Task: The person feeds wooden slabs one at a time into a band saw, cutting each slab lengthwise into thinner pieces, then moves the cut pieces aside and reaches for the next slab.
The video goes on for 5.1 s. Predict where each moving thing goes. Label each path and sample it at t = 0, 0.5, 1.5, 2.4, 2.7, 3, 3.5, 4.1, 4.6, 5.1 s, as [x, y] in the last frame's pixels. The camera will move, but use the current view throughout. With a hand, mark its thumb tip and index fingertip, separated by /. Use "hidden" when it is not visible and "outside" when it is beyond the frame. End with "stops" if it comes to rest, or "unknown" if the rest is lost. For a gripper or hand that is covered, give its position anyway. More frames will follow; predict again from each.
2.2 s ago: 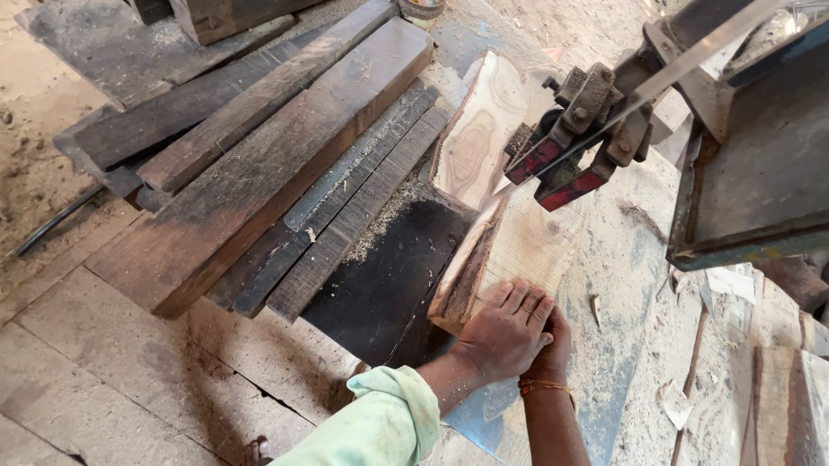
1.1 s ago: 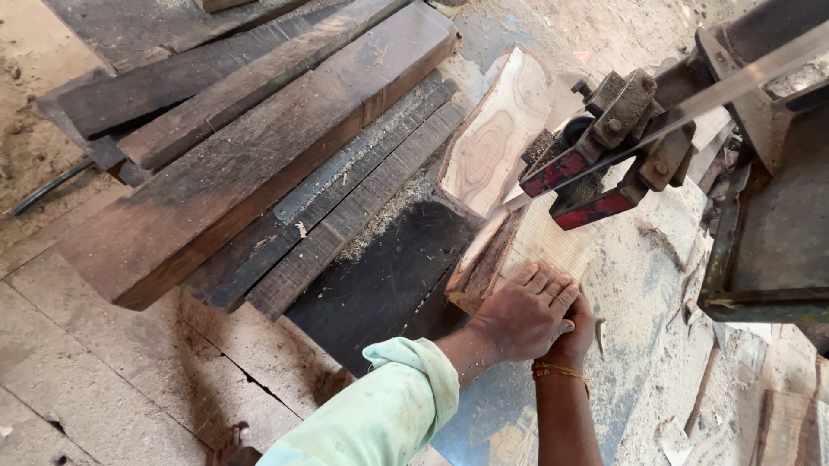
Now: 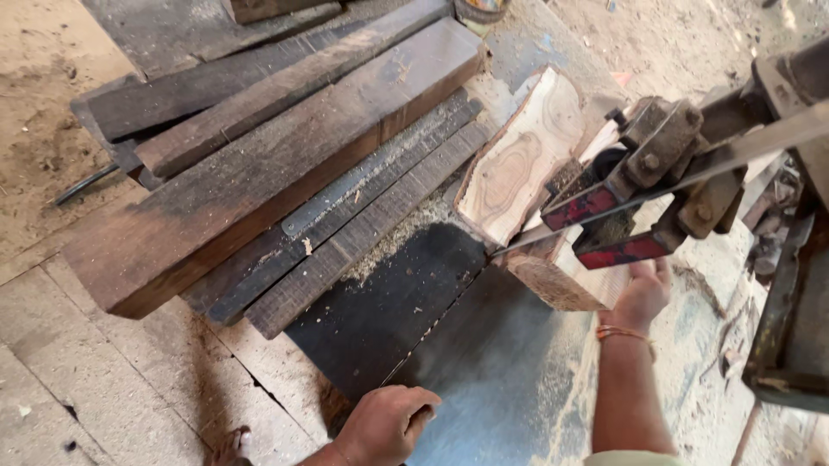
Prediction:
thick pale wooden slab with bark edge: [570, 252] [582, 254] [578, 447] outside outside [528, 427] [522, 434] [525, 396] [519, 422] [538, 407]
left hand: [427, 415]/[432, 403] [425, 374]/[428, 364] outside outside/[436, 420] outside/[417, 457] outside/[427, 409] outside/[503, 433] outside/[539, 398] outside/[539, 415] [503, 462]/[564, 394]
right hand: [640, 251]/[646, 240] [621, 139]/[629, 125] [552, 420]/[574, 398] outside outside [668, 396]/[659, 402] outside outside [645, 460]/outside outside

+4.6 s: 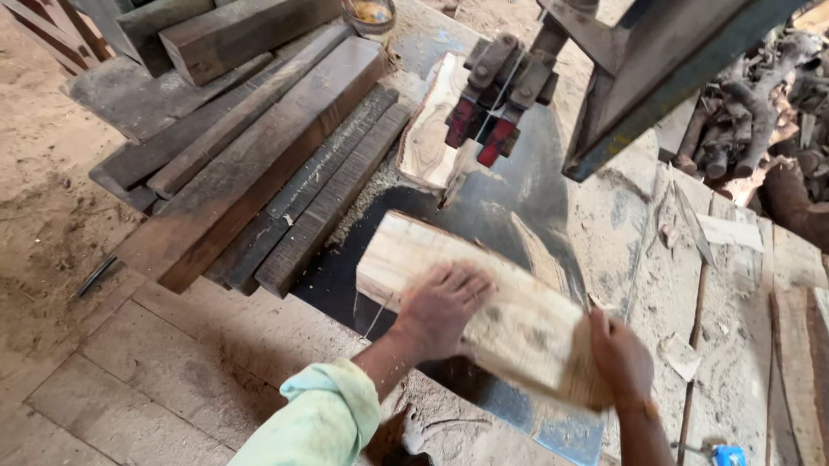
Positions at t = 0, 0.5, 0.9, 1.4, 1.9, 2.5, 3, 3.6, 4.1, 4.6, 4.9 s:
thick pale wooden slab with bark edge: [490, 308] [506, 298] [527, 276] [528, 273] [529, 263] [534, 251] [536, 248] [540, 240] [539, 234] stops
left hand: [478, 352]/[488, 280] [479, 332]/[506, 266] [502, 309]/[528, 243] [509, 298]/[533, 239] [513, 289]/[536, 231] [519, 276]/[541, 219] [521, 271]/[543, 213] [525, 265]/[547, 205] [527, 261]/[549, 199] [526, 257]/[550, 196] [527, 254]/[550, 194]
right hand: [597, 309]/[595, 333] [627, 331]/[628, 324] [645, 307]/[644, 302] [647, 300]/[647, 298] [648, 296]/[649, 293] [648, 284]/[650, 282] [651, 277]/[651, 275] [652, 266]/[654, 264] [653, 259]/[655, 259] stops

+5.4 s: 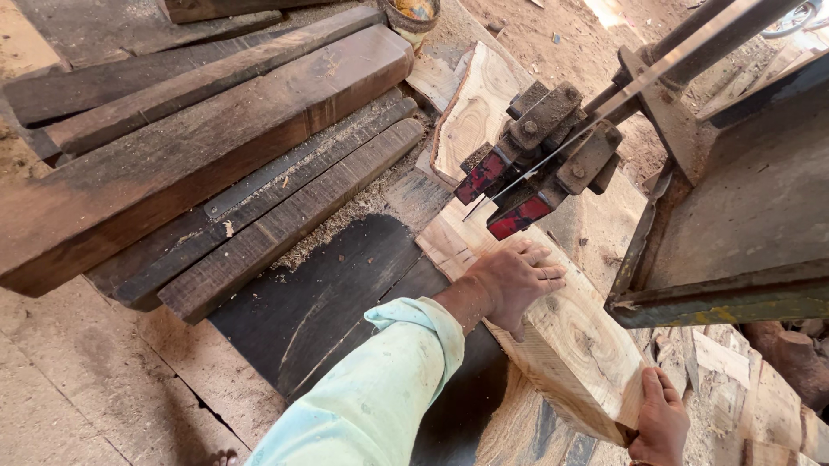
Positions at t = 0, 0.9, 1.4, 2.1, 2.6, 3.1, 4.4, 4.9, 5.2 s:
thick pale wooden slab with bark edge: [538, 315] [539, 308] [535, 309] [538, 306] [541, 307] [552, 305] [557, 314] [544, 307] [539, 307]
left hand: [516, 342]/[561, 278] [519, 337]/[564, 274] [518, 330]/[567, 277] [522, 329]/[571, 278] [521, 330]/[558, 276] [529, 335]/[575, 276] [532, 332]/[575, 278] [501, 273]/[491, 274] [474, 272]/[483, 274]
right hand: [653, 372]/[649, 370] [651, 360]/[651, 361] [648, 362]/[646, 359] [649, 359]/[648, 357] [648, 356]/[645, 354] [644, 338]/[651, 346] [589, 316]/[615, 311] [578, 303]/[606, 296] [583, 288]/[598, 304]

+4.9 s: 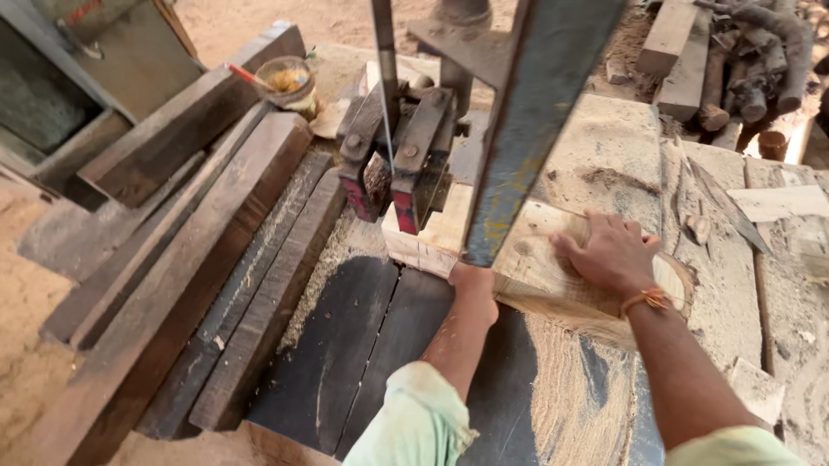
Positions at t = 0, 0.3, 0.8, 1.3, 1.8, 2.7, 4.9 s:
thick pale wooden slab with bark edge: [534, 259] [534, 260] [536, 260] [533, 259] [534, 263] [560, 257] hidden
left hand: [478, 251]/[476, 255] [465, 260]/[478, 257] [481, 239]/[485, 235] [491, 242]/[491, 236] [490, 249]/[484, 250] [506, 228]/[495, 234] unknown
right hand: [554, 240]/[586, 217] [551, 224]/[584, 228] [553, 221]/[583, 222] [551, 219]/[584, 217] [541, 212]/[572, 233] [519, 190]/[546, 197] [484, 158]/[493, 139]

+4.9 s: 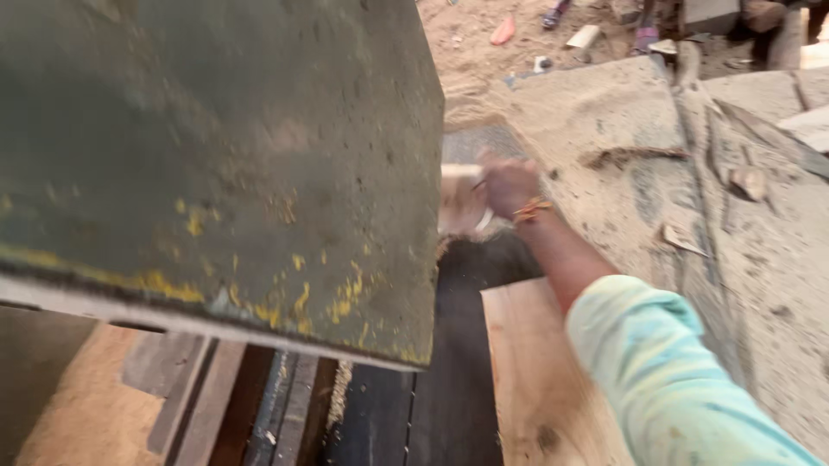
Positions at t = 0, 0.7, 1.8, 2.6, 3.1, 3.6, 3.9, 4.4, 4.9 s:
thick pale wooden slab with bark edge: hidden outside [519, 442] [524, 432] [516, 383] [512, 356] [511, 357] [506, 349] [512, 339]
small rounded wood offcut: [466, 201] [488, 188] stops
right hand: [470, 187]/[474, 163] outside [663, 401]/[712, 369] outside/[745, 422] [648, 422]/[718, 361] [634, 398]/[707, 341] [631, 411]/[697, 339] [630, 435]/[688, 335] [635, 418]/[700, 325]

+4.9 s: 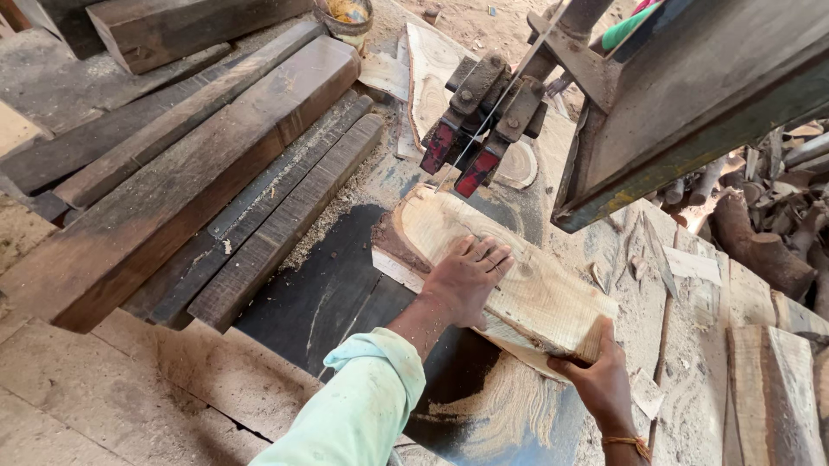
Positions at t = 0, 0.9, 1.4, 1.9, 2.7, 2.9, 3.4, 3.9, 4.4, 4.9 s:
thick pale wooden slab with bark edge: [495, 276] [500, 266] [502, 261] [504, 258] [510, 251] [510, 250] [512, 249] stops
left hand: [482, 328]/[508, 257] [485, 317]/[510, 247] [488, 309]/[512, 241] [490, 299]/[516, 234] [496, 282]/[520, 223] [496, 283]/[520, 221] [499, 285]/[523, 218] [502, 282]/[526, 215] [505, 281]/[515, 217] [508, 279]/[520, 213]
right hand: [546, 361]/[608, 323] [554, 346]/[612, 313] [556, 338]/[613, 305] [559, 329]/[613, 294] [563, 315]/[613, 280] [563, 314]/[615, 279] [563, 310]/[613, 276] [562, 307]/[605, 282] [563, 305]/[597, 289] [563, 302]/[598, 286]

